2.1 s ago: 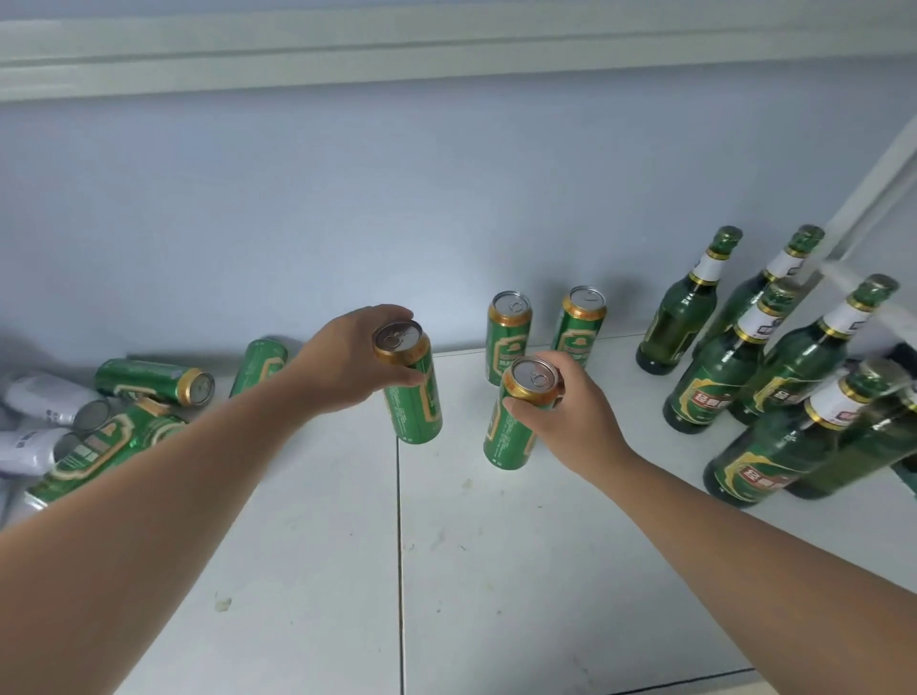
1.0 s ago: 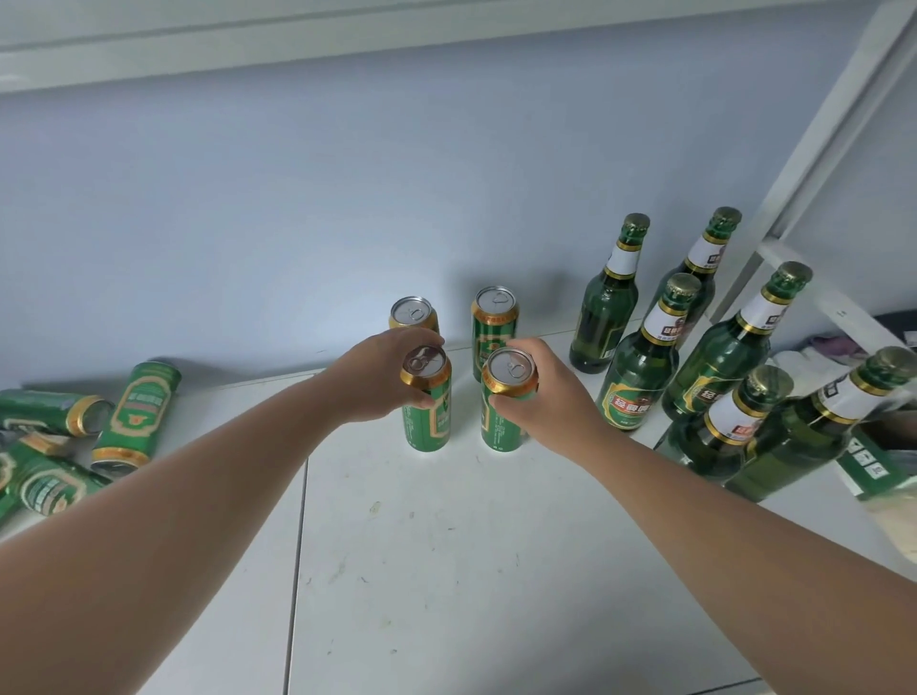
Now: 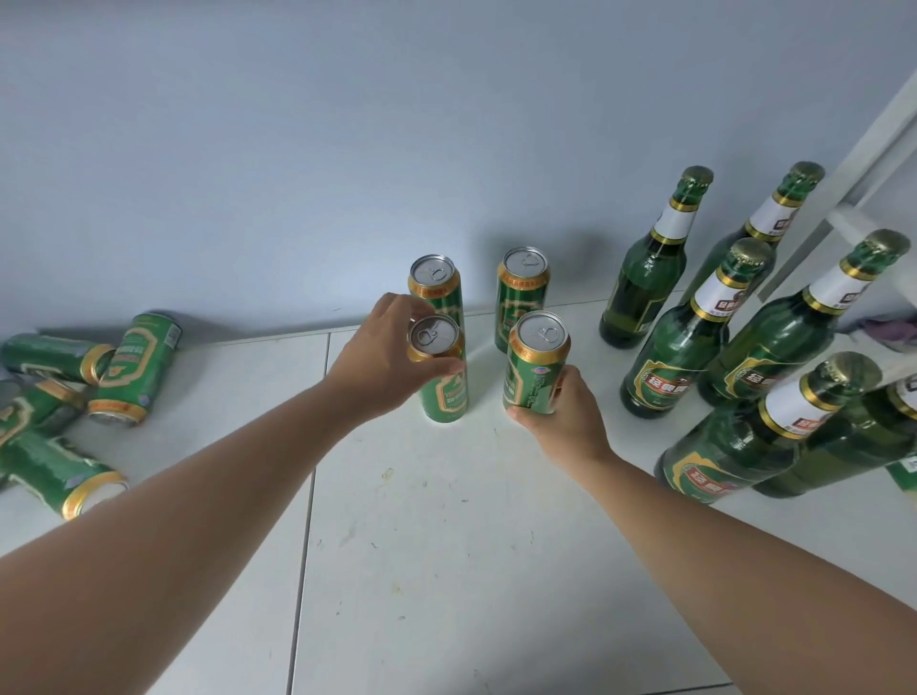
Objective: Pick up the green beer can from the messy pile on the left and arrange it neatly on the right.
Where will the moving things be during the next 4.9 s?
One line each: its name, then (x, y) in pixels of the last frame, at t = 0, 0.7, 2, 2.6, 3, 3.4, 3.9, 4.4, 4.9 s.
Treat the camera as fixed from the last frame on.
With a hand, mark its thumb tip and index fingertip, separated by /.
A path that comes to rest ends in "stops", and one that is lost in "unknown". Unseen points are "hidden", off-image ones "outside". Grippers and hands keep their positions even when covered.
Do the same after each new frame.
green beer can: (60, 474) (60, 474) (60, 474) (60, 474) (60, 474) (60, 474) outside (14, 553) (18, 540)
left hand: (458, 362)/(432, 314) (446, 359)/(443, 303) (353, 424)/(346, 381) (76, 594)/(89, 533) outside outside outside outside/(28, 481) outside/(18, 491)
right hand: (510, 409)/(542, 379) (519, 399)/(544, 359) (509, 411)/(543, 397) (256, 512)/(287, 484) (172, 512)/(196, 489) (135, 466)/(164, 477) (117, 404)/(102, 381) (124, 396)/(92, 401) (116, 399)/(91, 381)

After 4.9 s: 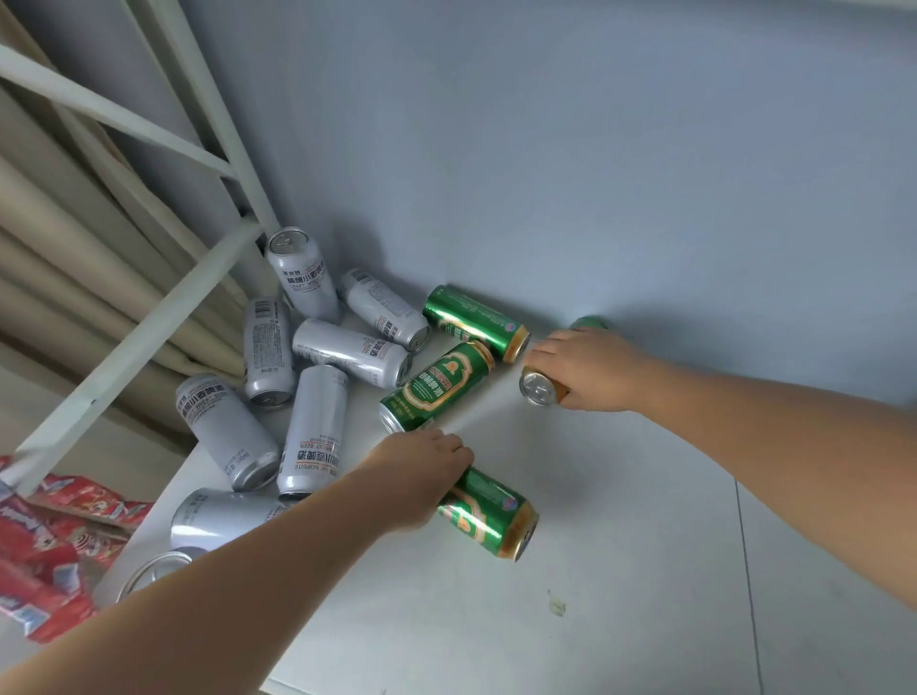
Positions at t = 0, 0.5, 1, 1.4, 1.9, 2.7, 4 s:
green beer can: (480, 509) (525, 445) (625, 491) (749, 575) (825, 623) outside outside
green beer can: (565, 361) (622, 381) (766, 459) (893, 559) outside outside outside
left hand: (441, 488)/(468, 454) (517, 503)/(503, 452) (647, 552)/(617, 497) (785, 643)/(740, 587) outside/(804, 633) outside outside
right hand: (560, 394)/(530, 364) (603, 394)/(625, 355) (780, 457)/(793, 416) outside outside outside outside

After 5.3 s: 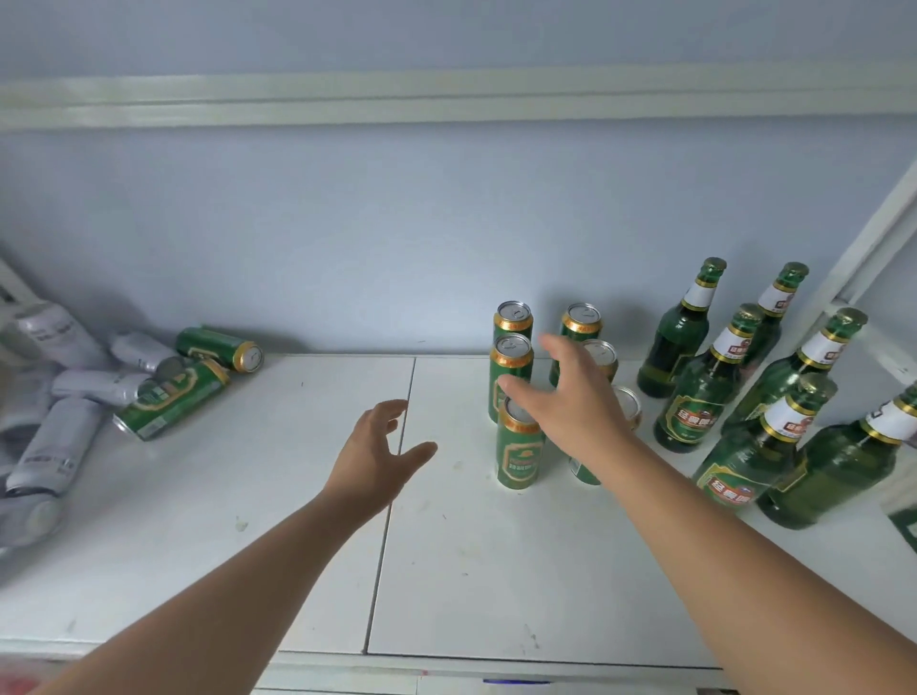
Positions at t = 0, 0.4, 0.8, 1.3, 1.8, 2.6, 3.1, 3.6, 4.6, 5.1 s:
green beer can: (172, 398) (172, 398) (172, 398) (172, 398) (172, 398) (204, 408) (209, 409) (204, 408) (240, 368) (251, 408)
green beer can: (219, 348) (219, 348) (219, 348) (219, 348) (219, 348) (222, 347) (220, 348) (220, 330) (258, 335) (293, 381)
left hand: (430, 443)/(403, 401) (273, 485)/(257, 439) (185, 497)/(173, 459) (150, 465)/(129, 443) (130, 415)/(113, 404) (161, 419)/(144, 410) (166, 427)/(145, 415) (165, 426)/(155, 423) (220, 413)/(213, 392) (246, 469)/(228, 444)
right hand: (505, 376)/(540, 333) (328, 430)/(373, 376) (237, 467)/(274, 407) (239, 448)/(265, 408) (225, 409)/(261, 388) (227, 365)/(257, 349) (227, 373)/(246, 353) (211, 332)/(243, 325) (229, 315)/(260, 296) (261, 362)/(283, 338)

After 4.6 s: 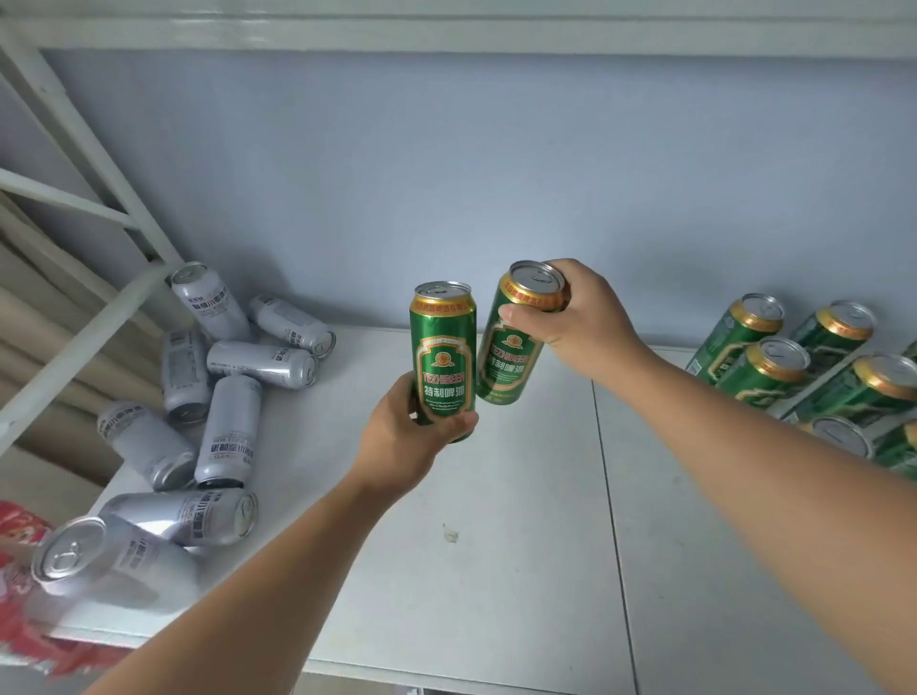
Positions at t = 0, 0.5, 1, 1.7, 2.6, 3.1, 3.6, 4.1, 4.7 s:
green beer can: (444, 358) (494, 424) (587, 528) (883, 587) (826, 561) (830, 567) (819, 564) (820, 562) (839, 572)
green beer can: (517, 332) (620, 415) (806, 608) outside outside outside outside outside outside
left hand: (470, 422)/(450, 394) (535, 500)/(500, 465) (633, 635)/(587, 565) outside/(876, 619) (874, 627)/(812, 564) (868, 630)/(812, 562) (852, 625)/(796, 566) (859, 636)/(796, 566) (843, 629)/(773, 551)
right hand: (503, 310)/(522, 284) (588, 382)/(600, 349) (741, 535)/(746, 476) outside outside outside outside outside outside

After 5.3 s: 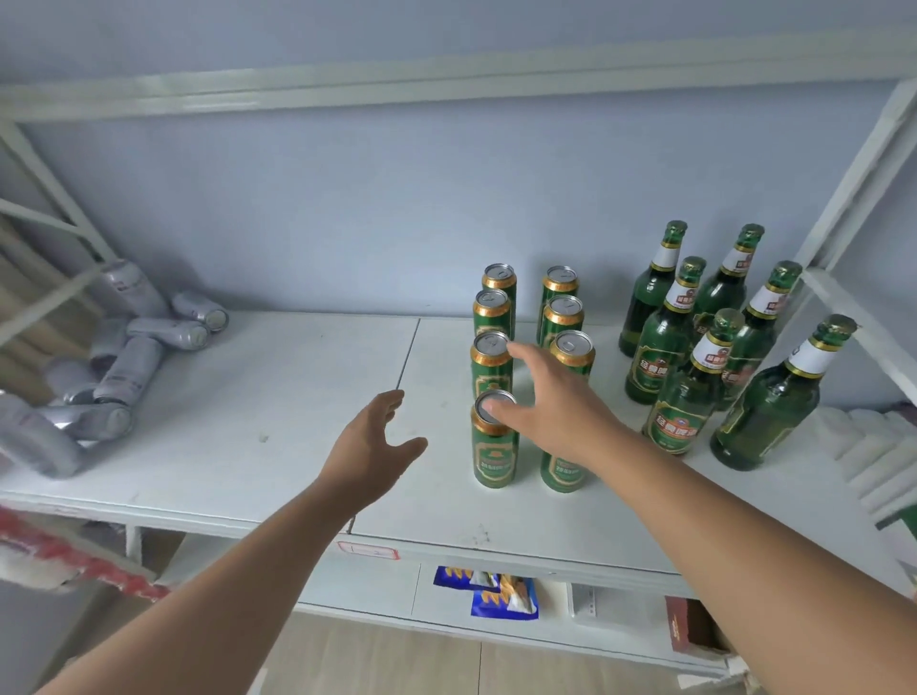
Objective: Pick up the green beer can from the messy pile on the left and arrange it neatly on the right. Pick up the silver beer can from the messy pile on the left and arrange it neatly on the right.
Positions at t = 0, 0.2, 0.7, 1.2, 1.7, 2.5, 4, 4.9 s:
silver beer can: (32, 436) (32, 436) (32, 436) (32, 436) (32, 436) (26, 428) (38, 417) (141, 390)
silver beer can: (86, 421) (86, 421) (86, 421) (86, 421) (86, 421) (93, 416) (96, 391) (184, 382)
left hand: (420, 438)/(399, 391) (374, 438)/(349, 390) (196, 492)/(173, 450) (18, 545)/(2, 502) (17, 488)/outside (23, 419)/outside (26, 415)/(25, 392) (137, 397)/(134, 366)
right hand: (486, 398)/(509, 338) (433, 398)/(453, 339) (253, 461)/(267, 396) (70, 515)/(96, 449) (66, 465)/(91, 421) (90, 431)/(140, 412) (99, 380)/(131, 358) (186, 379)/(211, 353)

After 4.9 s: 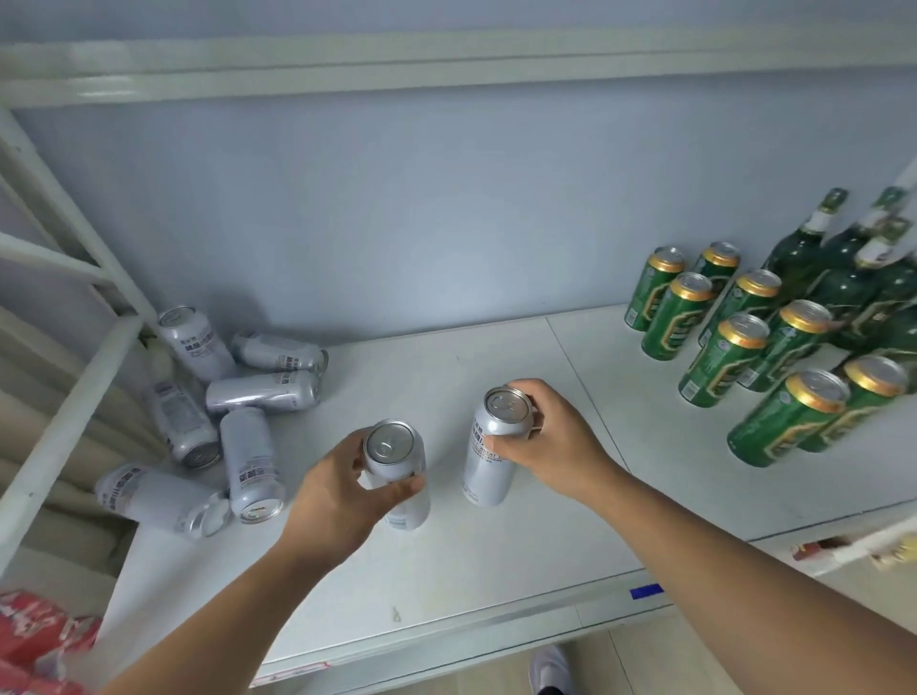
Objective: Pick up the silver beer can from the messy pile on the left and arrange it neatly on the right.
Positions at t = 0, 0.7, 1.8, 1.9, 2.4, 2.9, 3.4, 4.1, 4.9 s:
silver beer can: (397, 473) (522, 347) (559, 297) stops
silver beer can: (497, 446) (601, 319) (608, 291) stops
left hand: (418, 483)/(398, 444) (544, 350)/(525, 317) (571, 300)/(564, 272) (570, 301)/(563, 273) (576, 299)/(560, 273) (580, 297)/(560, 272) (575, 294)/(545, 265) (495, 338)/(462, 305) (332, 540)/(294, 496)
right hand: (489, 441)/(499, 401) (592, 322)/(595, 291) (616, 278)/(604, 260) (605, 282)/(603, 264) (612, 278)/(605, 258) (610, 281)/(600, 256) (610, 268)/(610, 234) (530, 321)/(521, 280) (388, 506)/(389, 449)

